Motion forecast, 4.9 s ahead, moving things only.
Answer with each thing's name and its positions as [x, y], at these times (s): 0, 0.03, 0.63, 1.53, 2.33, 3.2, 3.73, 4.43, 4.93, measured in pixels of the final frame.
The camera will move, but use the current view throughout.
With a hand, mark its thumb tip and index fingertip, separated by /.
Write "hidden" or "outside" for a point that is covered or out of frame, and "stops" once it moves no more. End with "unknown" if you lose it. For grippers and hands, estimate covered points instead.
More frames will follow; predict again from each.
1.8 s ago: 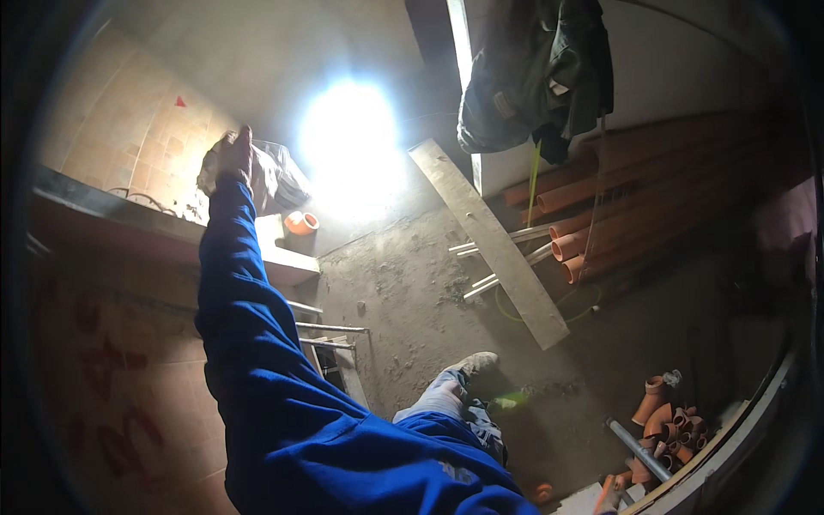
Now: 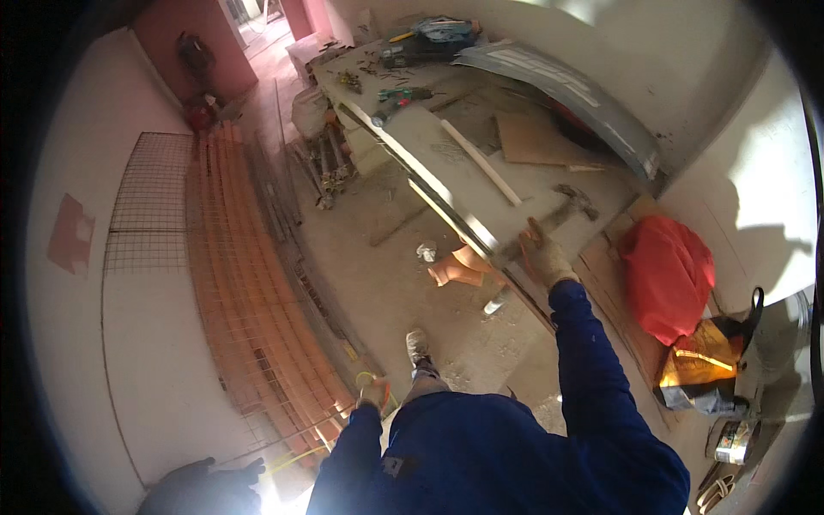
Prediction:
claw hammer: [554, 221] [554, 221] [549, 223] [480, 412] [412, 392] [502, 365] [499, 351] [496, 353] [504, 341]
pale wooden stick: [480, 161] [480, 161] [480, 161] [441, 228] [415, 297] [451, 310] [451, 300] [472, 314] [466, 313]
left hand: [386, 382]/[387, 386] [383, 371]/[382, 374] [458, 205]/[461, 186] [414, 212]/[420, 211] [405, 288]/[401, 283] [447, 311]/[443, 305] [446, 301]/[444, 296] [459, 313]/[460, 310] [458, 309]/[465, 307]
right hand: [525, 242]/[533, 230] [521, 234]/[531, 225] [513, 234]/[524, 237] [447, 398]/[463, 402] [388, 382]/[387, 381] [492, 358]/[492, 357] [493, 346]/[492, 345] [499, 346]/[498, 349] [498, 335]/[509, 334]

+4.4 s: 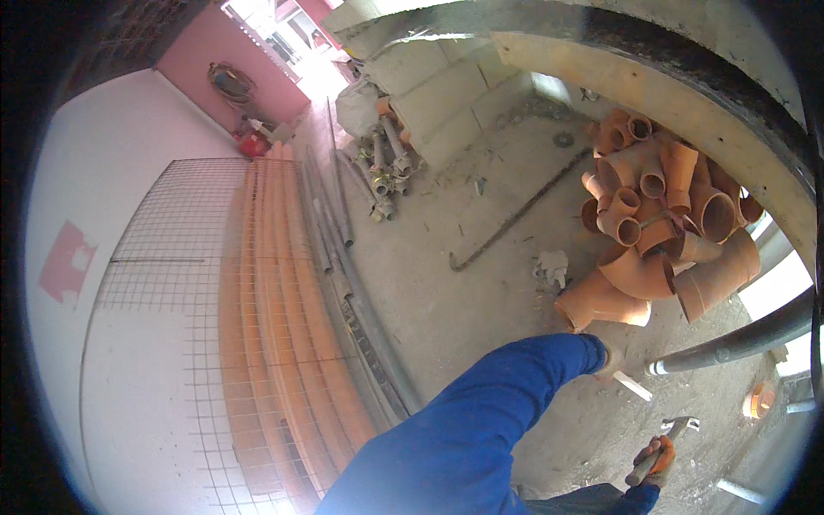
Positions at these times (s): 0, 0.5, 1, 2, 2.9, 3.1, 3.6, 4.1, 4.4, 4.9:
claw hammer: [658, 448] [686, 439] [644, 435] [659, 423] [660, 432] [641, 427] [659, 435] [660, 440] [627, 425] [624, 433]
pale wooden stick: [622, 379] [615, 380] [627, 368] [636, 361] [640, 362] [646, 368] [646, 369] [646, 370] [644, 366] [616, 369]
left hand: [602, 380]/[602, 373] [602, 375]/[612, 369] [621, 367]/[612, 360] [628, 356]/[619, 349] [633, 356]/[628, 346] [634, 360]/[633, 348] [635, 364]/[633, 351] [634, 362]/[631, 350] [639, 362]/[635, 349] [604, 364]/[608, 355]
right hand: [665, 435]/[663, 440] [679, 432]/[693, 423] [643, 425]/[643, 427] [653, 414]/[655, 416] [663, 420]/[658, 421] [648, 415]/[644, 416] [663, 426]/[661, 425] [666, 430]/[662, 428] [635, 414]/[632, 413] [632, 420]/[628, 422]

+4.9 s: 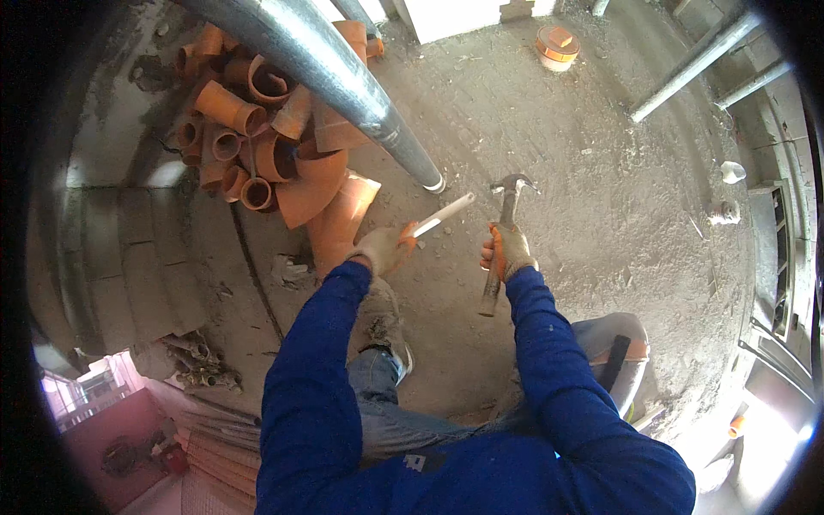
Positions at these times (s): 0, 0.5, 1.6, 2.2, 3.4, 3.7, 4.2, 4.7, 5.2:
claw hammer: [503, 236] [507, 218] [492, 205] [506, 167] [500, 230] [507, 227] [501, 187] [486, 161] [491, 150]
pale wooden stick: [420, 229] [425, 205] [428, 195] [425, 196] [425, 234] [434, 224] [429, 221] [423, 216] [423, 212]
left hand: [410, 241]/[407, 229] [424, 219]/[418, 207] [425, 210]/[417, 202] [422, 218]/[418, 217] [418, 249]/[416, 223] [444, 212]/[444, 211] [438, 210]/[439, 211] [431, 201]/[432, 206] [434, 198]/[436, 207]
right hand: [490, 223]/[493, 226] [494, 209]/[499, 209] [480, 197]/[484, 202] [492, 171]/[491, 174] [489, 220]/[492, 221] [496, 220]/[496, 222] [489, 186]/[494, 176] [476, 164]/[485, 153] [480, 154]/[490, 144]

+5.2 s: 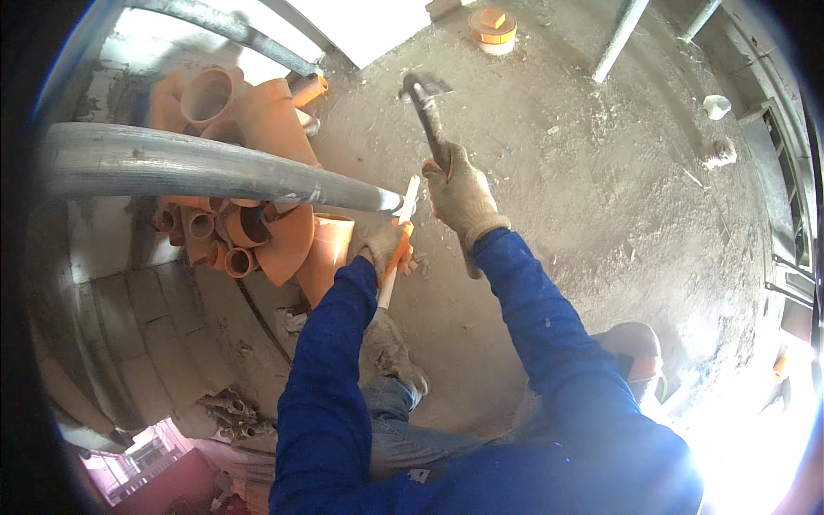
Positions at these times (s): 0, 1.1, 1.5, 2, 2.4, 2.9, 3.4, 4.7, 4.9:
claw hammer: [442, 164] [475, 250] [476, 234] [477, 229] [458, 253] [468, 244] [480, 230] [459, 274] [459, 294]
pale wooden stick: [399, 239] [407, 264] [400, 242] [392, 230] [398, 225] [397, 227] [397, 228] [381, 248] [384, 240]
left hand: [406, 222]/[410, 231] [405, 275]/[399, 282] [402, 249]/[397, 261] [391, 230]/[382, 247] [396, 228]/[387, 245] [396, 231]/[384, 245] [395, 227]/[385, 247] [370, 260]/[369, 252] [381, 245]/[372, 247]
right hand: [430, 171]/[440, 157] [459, 243]/[463, 244] [461, 230]/[466, 225] [467, 215]/[468, 217] [447, 241]/[446, 247] [463, 228]/[460, 230] [472, 220]/[468, 221] [456, 257]/[455, 261] [453, 278]/[454, 281]

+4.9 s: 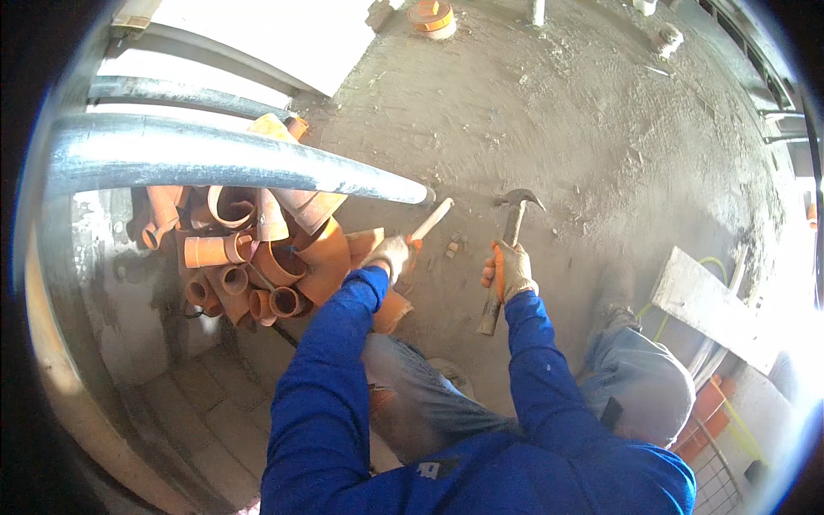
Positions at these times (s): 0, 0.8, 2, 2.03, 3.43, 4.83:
claw hammer: [506, 255] [498, 207] [471, 250] [474, 248] [480, 262] [483, 196]
pale wooden stick: [416, 237] [415, 213] [419, 215] [420, 214] [383, 264] [412, 227]
left hand: [416, 241]/[407, 248] [415, 215]/[409, 229] [430, 213]/[419, 224] [429, 214]/[417, 225] [384, 268]/[376, 267] [411, 233]/[409, 245]
right hand: [495, 241]/[497, 245] [484, 206]/[486, 207] [471, 225]/[472, 225] [471, 227]/[473, 228] [468, 252]/[468, 254] [470, 216]/[480, 207]

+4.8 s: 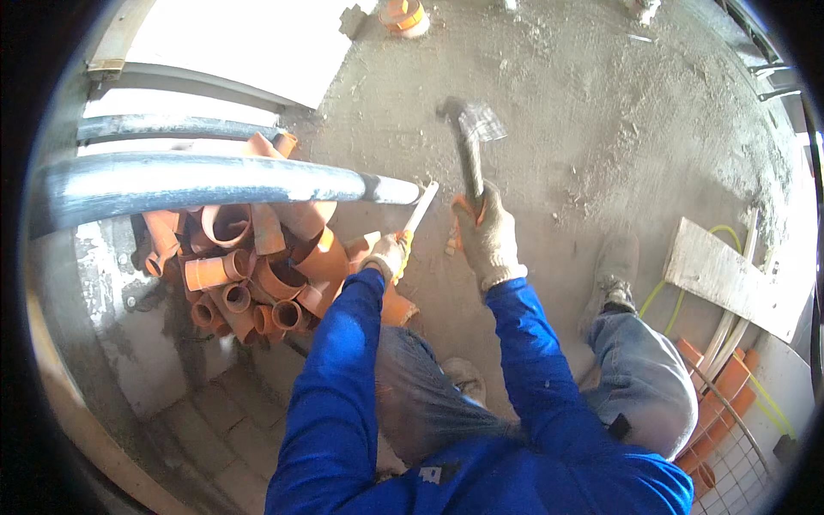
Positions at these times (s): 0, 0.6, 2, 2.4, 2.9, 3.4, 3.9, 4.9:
claw hammer: [472, 187] [506, 168] [497, 181] [473, 201] [480, 234] [493, 246] [493, 201] [466, 194]
pale wooden stick: [409, 228] [409, 224] [413, 213] [413, 213] [412, 212] [395, 247] [413, 220] [412, 219]
left hand: [409, 234]/[409, 246] [411, 227]/[407, 242] [416, 216]/[408, 237] [415, 219]/[408, 236] [416, 211]/[405, 232] [398, 249]/[398, 255] [415, 219]/[415, 237] [411, 225]/[413, 237]
right hand: [462, 209]/[471, 199] [465, 203]/[479, 195] [480, 188]/[485, 193] [463, 208]/[470, 213] [468, 229]/[468, 235] [479, 240]/[480, 242] [474, 210]/[482, 206] [459, 209]/[468, 204]

